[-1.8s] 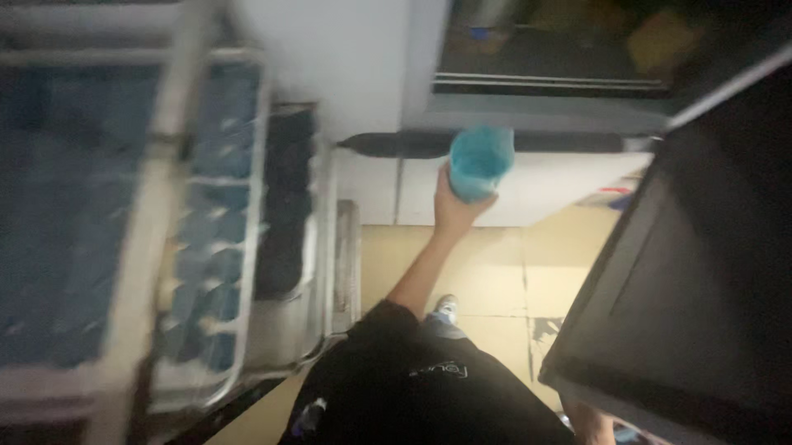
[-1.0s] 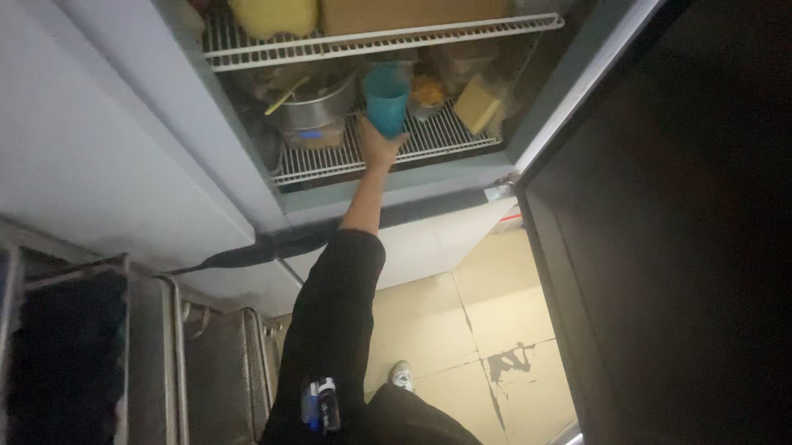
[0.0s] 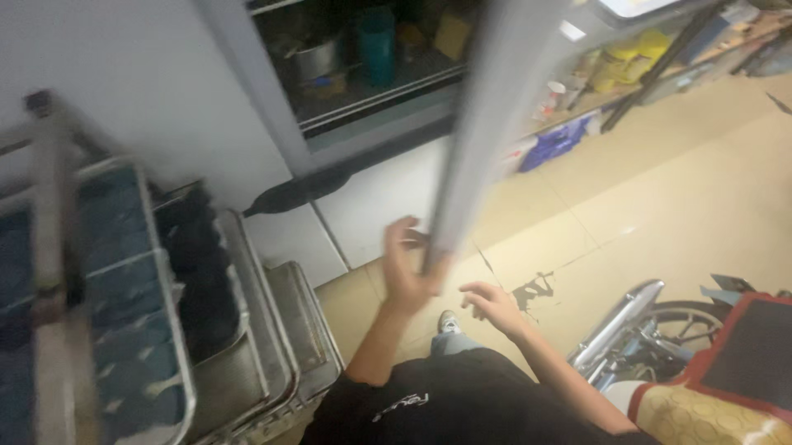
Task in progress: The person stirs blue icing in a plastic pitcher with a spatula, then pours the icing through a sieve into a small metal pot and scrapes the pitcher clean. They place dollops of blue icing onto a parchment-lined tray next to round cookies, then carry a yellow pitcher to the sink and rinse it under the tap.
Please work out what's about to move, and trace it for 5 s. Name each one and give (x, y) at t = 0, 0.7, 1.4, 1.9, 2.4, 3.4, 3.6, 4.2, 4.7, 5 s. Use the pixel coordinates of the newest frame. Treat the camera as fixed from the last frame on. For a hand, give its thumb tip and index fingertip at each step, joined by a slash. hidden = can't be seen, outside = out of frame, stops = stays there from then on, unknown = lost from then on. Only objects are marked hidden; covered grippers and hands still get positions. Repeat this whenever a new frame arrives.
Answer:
grey refrigerator door: (491, 124) (379, 84) (536, 16) hidden hidden hidden hidden hidden hidden hidden
left hand: (448, 253)/(409, 217) (288, 191)/(254, 193) (599, 32)/(598, 1) (636, 8)/outside outside outside outside outside outside outside
right hand: (472, 298)/(464, 292) (563, 268)/(559, 265) (634, 166)/(629, 168) outside outside outside outside outside outside outside

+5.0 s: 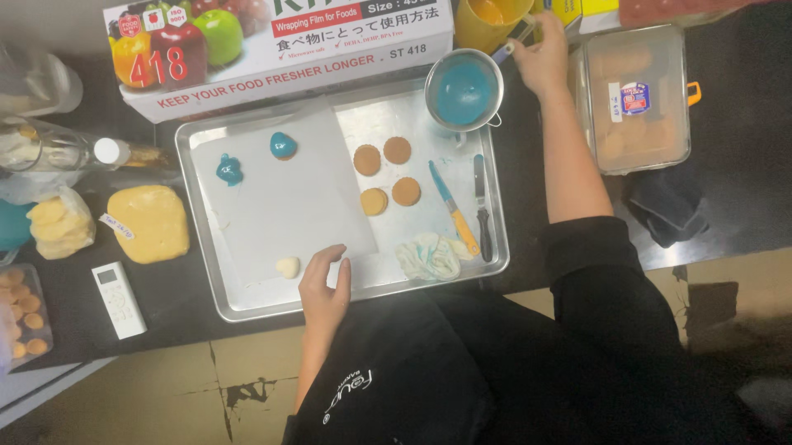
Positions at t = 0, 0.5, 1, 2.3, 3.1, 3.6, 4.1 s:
yellow plastic pitcher: (493, 20) (582, 11) (598, 50) (333, 134) stops
left hand: (344, 261)/(340, 249) (415, 228)/(412, 201) (482, 196)/(473, 150) (355, 228)/(346, 200) (267, 149)/(263, 136) (293, 167)/(283, 146) (375, 245)/(380, 225)
right hand: (511, 42)/(530, 21) (560, 53)/(584, 32) (567, 105)/(601, 77) (383, 146)/(373, 119) (400, 110)/(401, 78) (413, 131)/(428, 97) (426, 228)/(424, 219)

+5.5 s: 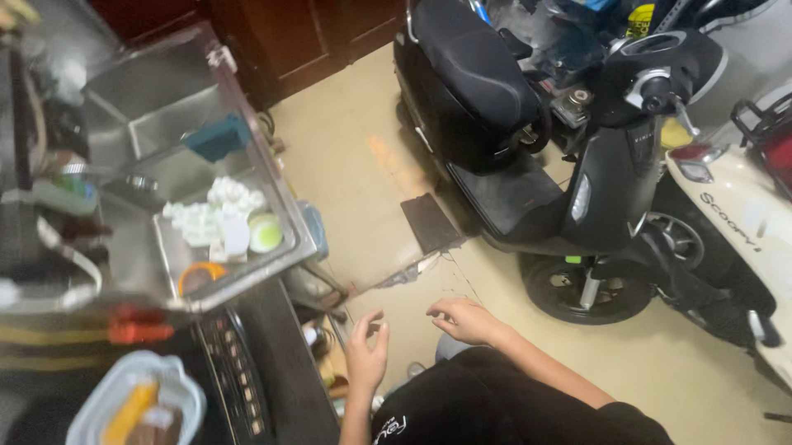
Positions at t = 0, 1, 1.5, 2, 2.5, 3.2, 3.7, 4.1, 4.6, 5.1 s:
left hand: (385, 327)/(380, 313) (308, 173)/(300, 169) (266, 207)/(259, 210) (252, 219)/(247, 223) (211, 216)/(207, 214) (198, 233)/(214, 221) (190, 229)/(199, 225) (193, 236)/(199, 229) (203, 234)/(208, 231) (155, 254)/(151, 256)
right hand: (435, 323)/(430, 315) (339, 170)/(334, 170) (268, 174)/(263, 179) (132, 212)/(119, 219) (155, 226)/(148, 235) (207, 220)/(214, 229) (198, 237)/(200, 243) (207, 227)/(212, 232) (213, 230)/(215, 233) (214, 239)/(213, 240)

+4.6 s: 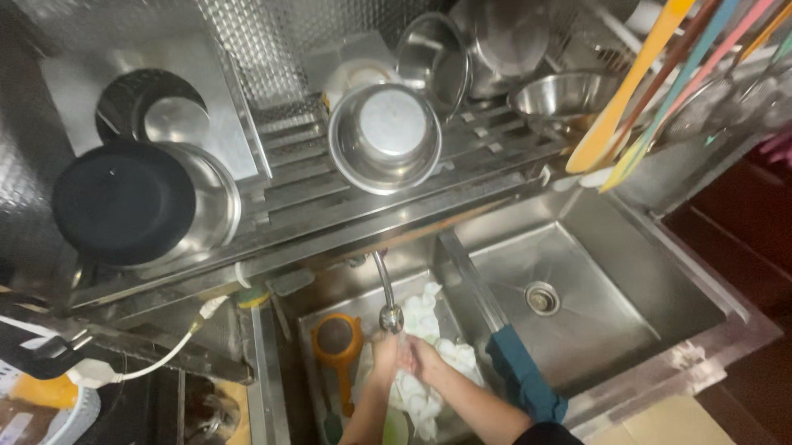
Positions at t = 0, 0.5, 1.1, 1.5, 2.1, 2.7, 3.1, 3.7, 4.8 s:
left hand: (397, 324)/(404, 327) (363, 284)/(365, 278) (339, 251)/(349, 251) (330, 314)/(329, 286) (417, 422)/(412, 397) (588, 401)/(576, 367) (611, 390)/(593, 360) (680, 387)/(677, 354) (773, 395)/(773, 365)
right hand: (405, 333)/(397, 339) (391, 338)/(388, 337) (378, 334)/(378, 340) (420, 350)/(417, 351) (532, 379)/(527, 362) (665, 339)/(648, 320) (665, 386)/(650, 365) (684, 404)/(676, 388) outside

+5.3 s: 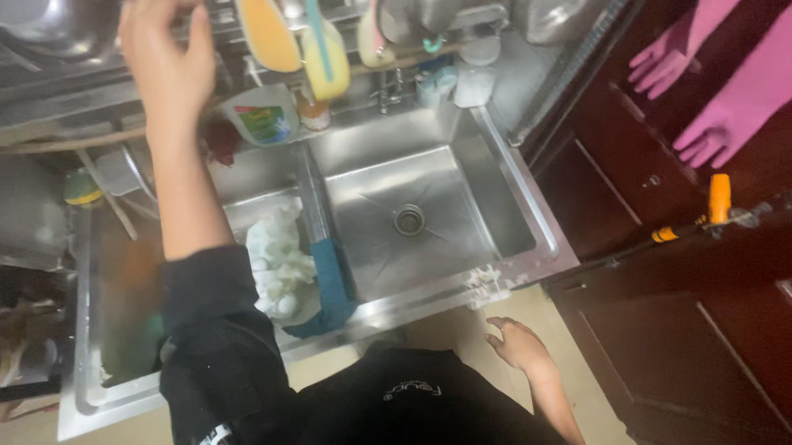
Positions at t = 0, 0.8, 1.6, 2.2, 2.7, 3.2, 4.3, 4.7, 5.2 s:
left hand: (208, 19)/(199, 11) outside outside unknown
right hand: (488, 337)/(490, 319) (446, 318)/(451, 301) (443, 316)/(449, 299) (454, 306)/(453, 303) (452, 292)/(442, 271) (360, 410)/(345, 394) outside outside outside

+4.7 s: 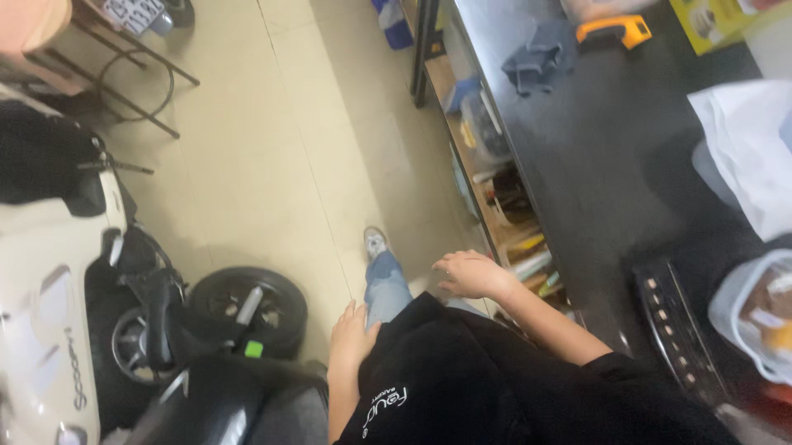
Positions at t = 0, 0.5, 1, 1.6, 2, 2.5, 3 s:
left hand: (378, 322)/(364, 303) (303, 177)/(292, 162) (301, 44)/(292, 37) outside outside outside outside
right hand: (442, 286)/(436, 268) (394, 103)/(396, 90) outside outside outside outside outside

